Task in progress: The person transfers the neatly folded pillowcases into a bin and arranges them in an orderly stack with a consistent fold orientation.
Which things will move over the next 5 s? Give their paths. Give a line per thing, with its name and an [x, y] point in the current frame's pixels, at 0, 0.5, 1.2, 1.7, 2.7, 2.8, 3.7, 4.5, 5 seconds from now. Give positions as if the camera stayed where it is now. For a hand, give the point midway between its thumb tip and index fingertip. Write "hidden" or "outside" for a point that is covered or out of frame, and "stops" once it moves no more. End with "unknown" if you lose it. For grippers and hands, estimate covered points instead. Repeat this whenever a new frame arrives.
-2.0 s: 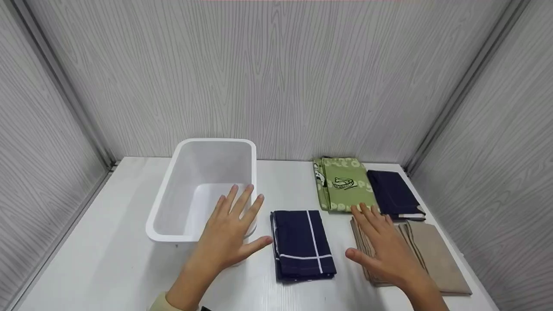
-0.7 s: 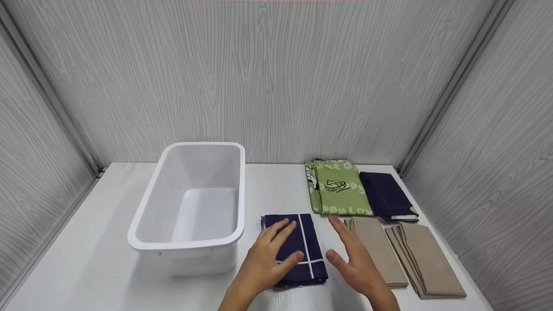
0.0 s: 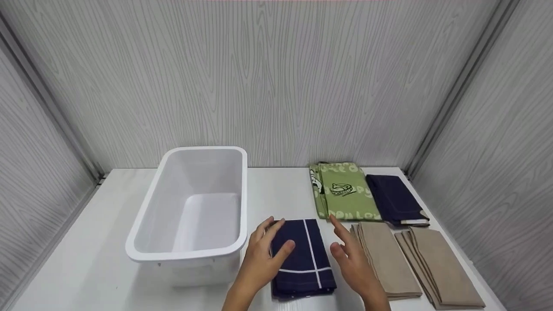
left hand: [285, 225] [275, 224] [270, 227] [268, 227] [267, 227] [268, 227] [270, 229] [272, 234] [273, 235]
right hand: [326, 223] [324, 216] [327, 218] [327, 220] [327, 220] [328, 220] [326, 221] [317, 231] [314, 238]

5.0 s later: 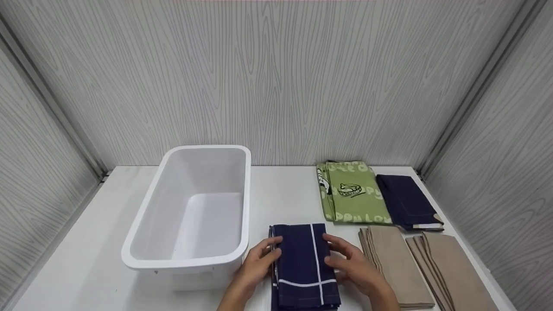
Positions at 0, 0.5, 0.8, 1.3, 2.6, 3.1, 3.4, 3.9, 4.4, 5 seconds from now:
navy pillowcase with white stripes: [302, 266] [303, 265] [303, 264] [305, 262] [321, 259] [326, 256] [328, 252] [327, 240] [313, 233] [293, 227]
left hand: [278, 239] [278, 241] [279, 243] [279, 239] [293, 236] [295, 231] [299, 228] [294, 219] [281, 211] [260, 205]
right hand: [321, 242] [321, 245] [321, 245] [324, 241] [344, 238] [350, 233] [353, 228] [352, 218] [341, 210] [322, 203]

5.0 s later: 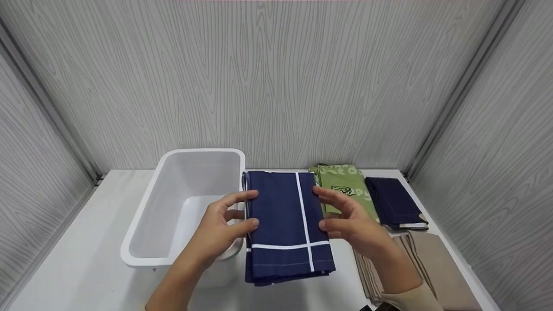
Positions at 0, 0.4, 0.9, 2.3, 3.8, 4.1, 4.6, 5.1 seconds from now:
navy pillowcase with white stripes: [286, 225] [275, 222] [261, 216] [226, 204] [204, 203] [201, 201] [199, 202] [196, 201]
left hand: [254, 205] [244, 200] [230, 193] [197, 182] [177, 181] stops
right hand: [313, 203] [302, 199] [289, 194] [256, 185] [232, 185] [229, 185] [224, 186] [219, 183]

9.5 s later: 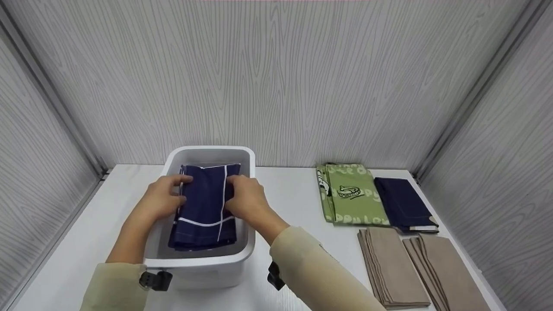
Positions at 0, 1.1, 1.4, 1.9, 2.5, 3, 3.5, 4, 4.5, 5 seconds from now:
navy pillowcase with white stripes: [206, 206] [212, 227] stops
left hand: [185, 184] [198, 178] [218, 182] [255, 193] [308, 223] [340, 257] [356, 270] [359, 271] [360, 259] [354, 251]
right hand: [225, 188] [243, 178] [267, 178] [327, 188] [384, 212] [403, 228] [414, 235] [417, 245] [417, 255] [412, 259]

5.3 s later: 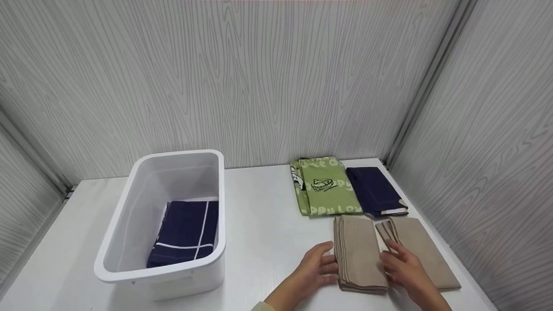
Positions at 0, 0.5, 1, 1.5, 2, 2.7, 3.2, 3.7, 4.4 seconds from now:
folded beige pillowcase: [359, 253] [360, 257] [364, 263] [362, 262] [359, 259] [343, 241] [334, 230] [324, 220] [309, 207]
left hand: [328, 239] [334, 238] [339, 234] [344, 234] [343, 242] [326, 224] [318, 213] [308, 201] [293, 190]
right hand: [379, 243] [377, 243] [374, 248] [372, 248] [370, 246] [356, 226] [347, 216] [339, 205] [326, 192]

